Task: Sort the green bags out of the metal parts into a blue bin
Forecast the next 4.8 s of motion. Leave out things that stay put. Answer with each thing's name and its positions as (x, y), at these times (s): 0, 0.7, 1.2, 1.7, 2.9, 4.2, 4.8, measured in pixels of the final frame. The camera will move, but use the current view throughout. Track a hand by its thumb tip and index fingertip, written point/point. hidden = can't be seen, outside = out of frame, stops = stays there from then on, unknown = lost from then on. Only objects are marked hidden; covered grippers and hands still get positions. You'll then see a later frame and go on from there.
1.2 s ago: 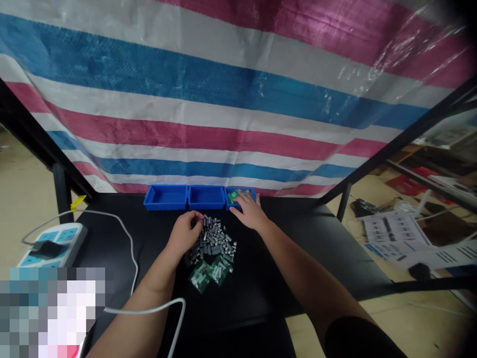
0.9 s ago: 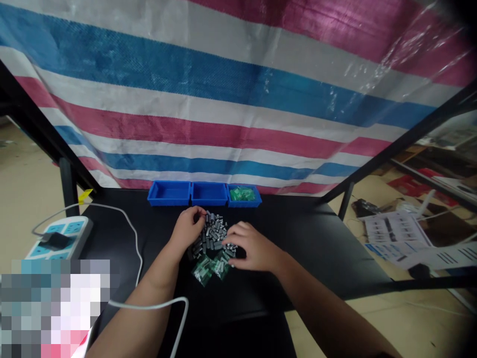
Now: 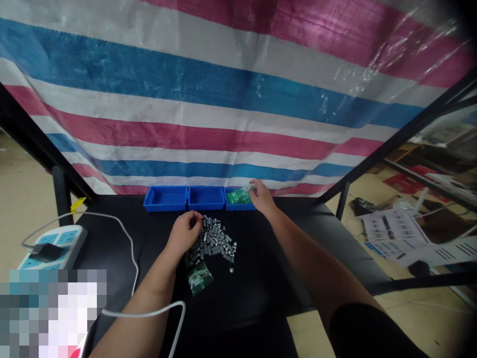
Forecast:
small green plastic bag: (249, 192) (240, 196) hidden hidden hidden hidden hidden
small green plastic bag: (200, 278) (200, 278) (200, 278) (200, 278) (243, 201) hidden hidden
left hand: (200, 220)/(203, 219) (201, 221)/(203, 220) (201, 221)/(204, 220) (201, 222)/(204, 220) (199, 219)/(202, 218) (196, 219)/(197, 219) (206, 252)/(197, 225)
right hand: (250, 191)/(249, 183) (243, 199)/(243, 201) (231, 211)/(230, 195) (232, 211)/(229, 195) (240, 200)/(235, 195) (230, 219)/(233, 196) (215, 274)/(226, 228)

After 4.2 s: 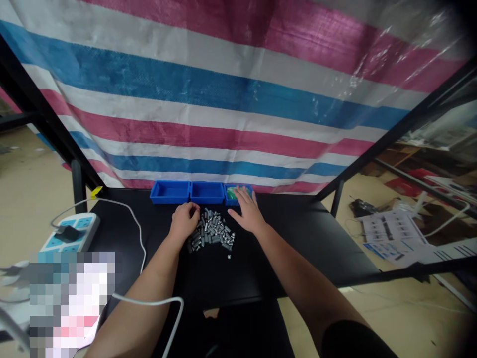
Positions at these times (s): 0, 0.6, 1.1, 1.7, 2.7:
left hand: (198, 210)/(199, 210) (207, 240)/(199, 216) (209, 251)/(204, 207) (212, 248)/(213, 217) (211, 247)/(213, 222)
right hand: (229, 211)/(233, 191) (214, 259)/(225, 219) (214, 254)/(212, 211) (214, 249)/(209, 222) (215, 248)/(212, 224)

